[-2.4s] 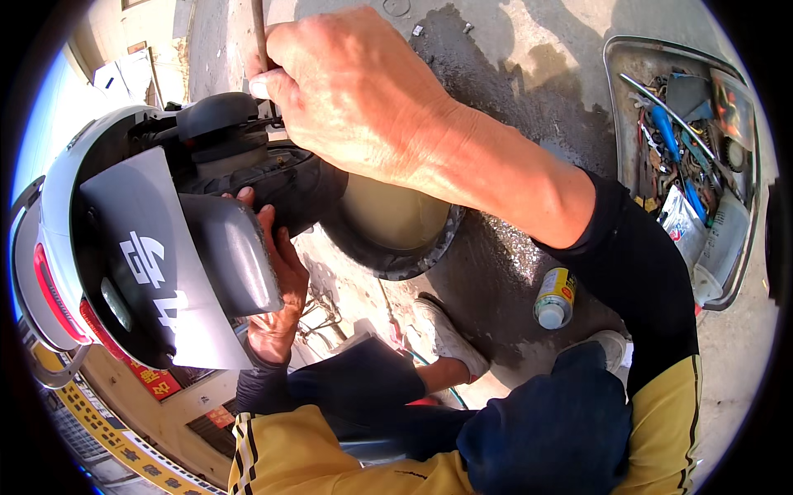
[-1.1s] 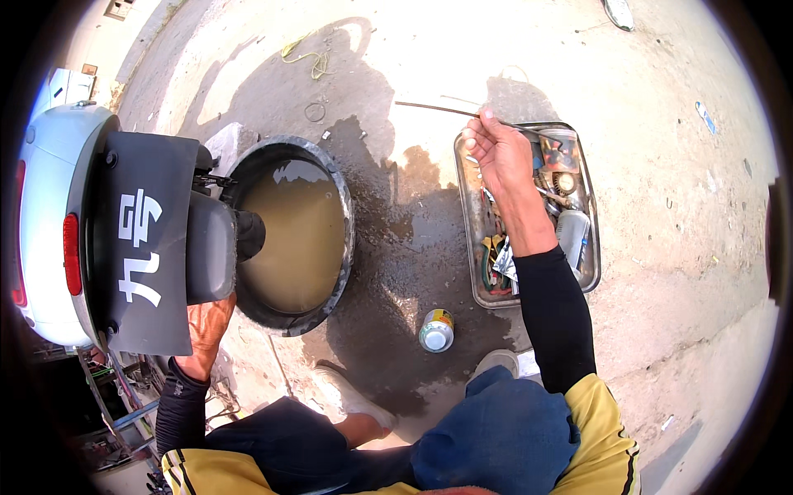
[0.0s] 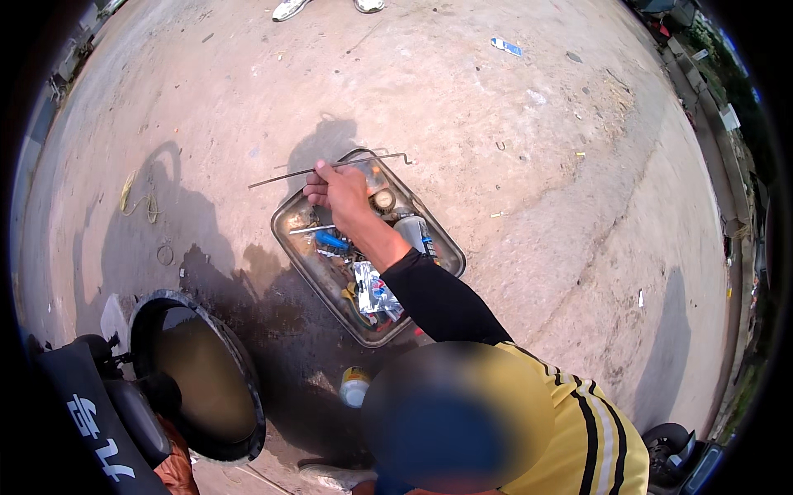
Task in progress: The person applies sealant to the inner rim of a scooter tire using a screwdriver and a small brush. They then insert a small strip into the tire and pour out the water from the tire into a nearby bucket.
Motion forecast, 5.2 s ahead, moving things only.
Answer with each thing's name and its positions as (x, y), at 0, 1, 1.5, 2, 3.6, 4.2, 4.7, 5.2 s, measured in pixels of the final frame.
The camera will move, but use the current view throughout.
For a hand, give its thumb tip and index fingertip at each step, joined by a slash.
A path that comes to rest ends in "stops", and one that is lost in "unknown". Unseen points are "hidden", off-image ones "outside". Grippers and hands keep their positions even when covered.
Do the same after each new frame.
thin hooked metal rod: (328, 166) (316, 155) (314, 142) (313, 136) (275, 192) (275, 192) hidden hidden
black scooter tire: (159, 392) (158, 403) (154, 398) (148, 402) (159, 398) (166, 390) (168, 377) (170, 370)
left hand: (204, 419)/(186, 399) (190, 433)/(167, 413) (162, 427)/(144, 399) (162, 426)/(150, 408) (160, 428)/(148, 408) (161, 428)/(145, 412) (156, 429)/(137, 413) (175, 423)/(171, 397)
right hand: (319, 161)/(312, 173) (308, 151)/(300, 162) (309, 141)/(303, 147) (315, 133)/(317, 135) (303, 241)/(313, 254) (343, 307)/(338, 308) (334, 358)/(344, 356) (319, 384)/(327, 377)

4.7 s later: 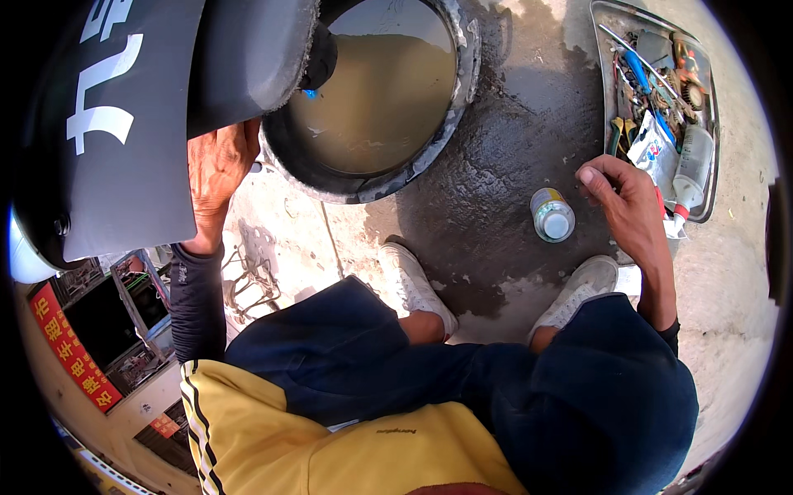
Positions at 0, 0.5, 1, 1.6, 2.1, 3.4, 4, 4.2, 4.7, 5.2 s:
yellow-labelled sealant can: (551, 213) (551, 213) (551, 213) (551, 213) (551, 213) (551, 213) (557, 227) (543, 248) (535, 257) (542, 184)
left hand: (249, 107)/(237, 71) (289, 109)/(317, 68) (295, 130)/(286, 81) (266, 116)/(217, 81) (269, 131)/(234, 96) (516, 249)/(539, 202) (537, 241)/(543, 218) (531, 258)/(527, 232) (524, 251)/(509, 235) (529, 197)/(530, 171)
right hand: (584, 171)/(585, 178) (560, 183)/(564, 184) (546, 191)/(550, 188) (517, 184)/(520, 163) (565, 195)/(565, 188) (590, 203)/(595, 165) (542, 245)/(550, 193) (520, 270)/(523, 218) (508, 274)/(511, 223) (523, 205)/(533, 158)

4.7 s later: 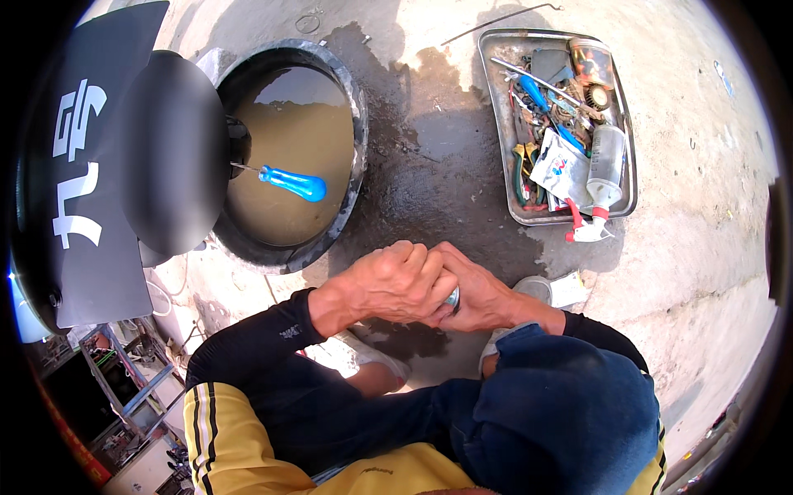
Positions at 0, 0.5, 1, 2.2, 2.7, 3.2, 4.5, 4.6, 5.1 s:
yellow-labelled sealant can: (451, 296) (446, 228) (432, 228) (418, 218) (416, 219) (386, 226) (408, 230) stops
white cap with applicator brush: (468, 264) (468, 264) (468, 264) (468, 264) (468, 264) (468, 264) (390, 223) (390, 224) (357, 243)
left hand: (440, 293)/(420, 282) (438, 242)/(432, 219) (423, 243)/(402, 227) (419, 228)/(396, 217) (416, 235)/(395, 219) (283, 220)/(274, 228) (392, 230)/(378, 218) (392, 230)/(378, 214) (355, 255)/(357, 224)
right hand: (431, 316)/(424, 270) (436, 251)/(435, 206) (428, 245)/(423, 207) (415, 232)/(402, 201) (427, 234)/(407, 196) (277, 172)/(281, 172) (406, 246)/(401, 209) stops

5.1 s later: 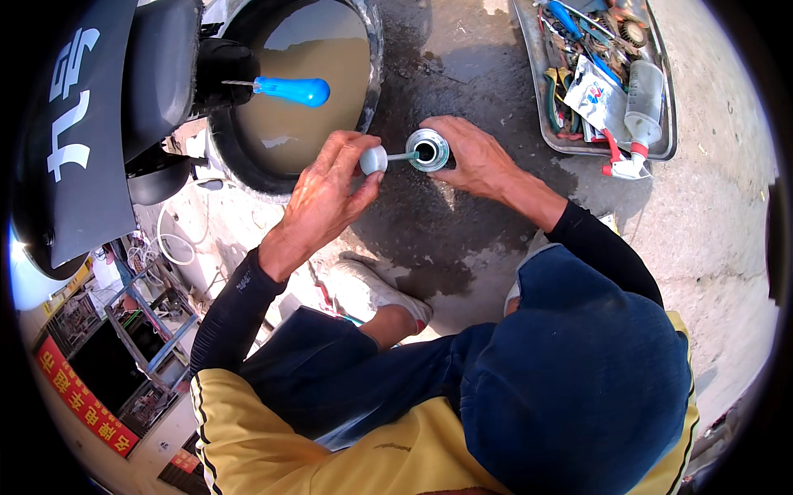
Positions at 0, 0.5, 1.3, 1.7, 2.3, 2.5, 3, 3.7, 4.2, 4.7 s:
yellow-labelled sealant can: (429, 151) (428, 150) (430, 151) (429, 151) (427, 150) (427, 151) (425, 151) (412, 154) stops
white cap with applicator brush: (375, 160) (364, 171) (225, 154) (239, 152) (245, 152) (245, 155) (238, 147) (369, 179) hidden hidden
blue-handled screwdriver tool: (289, 89) (289, 89) (289, 89) (289, 89) (289, 89) (289, 89) (289, 89) (289, 89) (280, 95) (244, 83)
left hand: (374, 174)/(376, 141) (362, 189)/(367, 154) (246, 162)/(217, 155) (258, 162)/(230, 152) (257, 162)/(243, 148) (256, 166)/(240, 152) (245, 157)/(232, 144) (365, 196)/(366, 162) (299, 164)/(277, 138) (190, 124)/(198, 102)
right hand: (433, 169)/(427, 129) (436, 169)/(427, 127) (448, 169)/(440, 124) stops

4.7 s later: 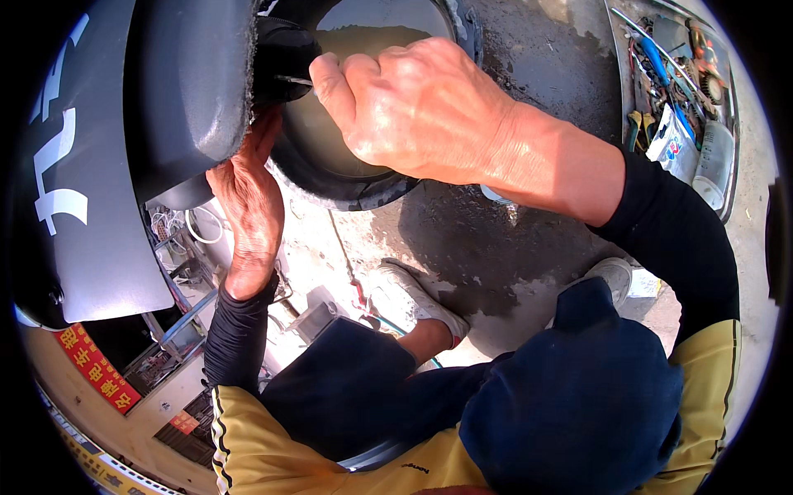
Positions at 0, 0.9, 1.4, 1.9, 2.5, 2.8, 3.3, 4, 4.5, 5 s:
blue-handled screwdriver tool: (310, 83) (345, 94) (339, 91) (337, 87) (334, 88) (330, 86) (323, 82) (311, 76) (299, 84) (534, 164)
black scooter tire: (283, 59) (266, 87) (276, 67) (275, 61) (275, 58) (266, 56) (266, 57) (270, 61) (270, 60) (279, 57)
left hand: (232, 121)/(240, 90) (212, 106)/(232, 85) (222, 100)/(238, 82) (235, 95)/(246, 85) (235, 96)/(249, 89) (239, 97)/(249, 87) (247, 93)/(247, 86) (245, 97)/(247, 92) (249, 92)/(250, 91) (244, 100)/(248, 89)
right hand: (361, 92)/(340, 57) (330, 101)/(335, 92) (326, 92)/(329, 80) (304, 85)/(324, 86) (307, 93)/(329, 91) (312, 91)/(330, 92) (331, 97)/(340, 93) (326, 97)/(342, 90) (318, 101)/(330, 82) (532, 172)/(519, 179)

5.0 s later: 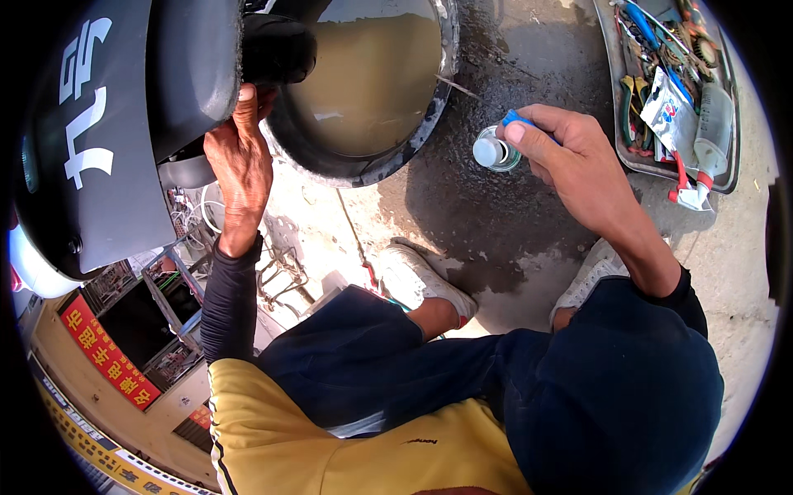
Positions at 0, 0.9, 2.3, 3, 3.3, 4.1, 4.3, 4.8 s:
white cap with applicator brush: (487, 151) (468, 171) (473, 158) stops
blue-handled screwdriver tool: (512, 121) (535, 180) (403, 69) (386, 71) (377, 58) (325, 80) (370, 77) (357, 57)
left hand: (248, 88)/(253, 80) (462, 190)/(461, 159) (329, 134)/(311, 113) (292, 118)/(279, 101) (281, 106)/(269, 91) (263, 88)/(264, 88) (258, 82)/(263, 84) (259, 81)/(264, 85)
right hand: (510, 129)/(503, 141) (529, 182)/(536, 165) (390, 84)/(392, 68) (372, 82)/(379, 71) (369, 63)/(375, 56) (345, 76)/(377, 101) (357, 89)/(372, 92) (358, 67)/(386, 63)

